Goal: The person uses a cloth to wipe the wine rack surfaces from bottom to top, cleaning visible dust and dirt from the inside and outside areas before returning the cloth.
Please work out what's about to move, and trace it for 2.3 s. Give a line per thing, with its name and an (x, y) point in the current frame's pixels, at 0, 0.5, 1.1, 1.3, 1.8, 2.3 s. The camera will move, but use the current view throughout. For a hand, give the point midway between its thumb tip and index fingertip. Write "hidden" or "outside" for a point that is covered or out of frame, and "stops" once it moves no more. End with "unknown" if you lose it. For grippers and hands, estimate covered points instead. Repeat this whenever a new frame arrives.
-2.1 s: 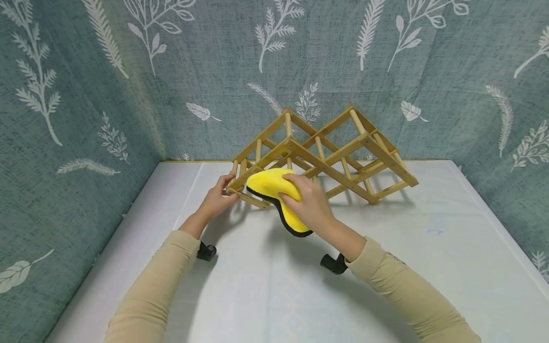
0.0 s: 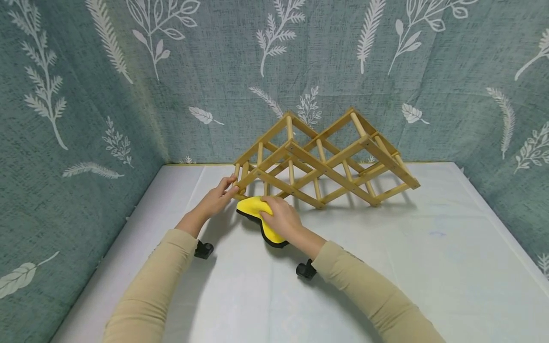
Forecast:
yellow cleaning cloth pad with black edge: (264, 218) (296, 224) (346, 237) (359, 236) (377, 240) hidden
right hand: (254, 206) (282, 212) (330, 224) (343, 225) (359, 227) unknown

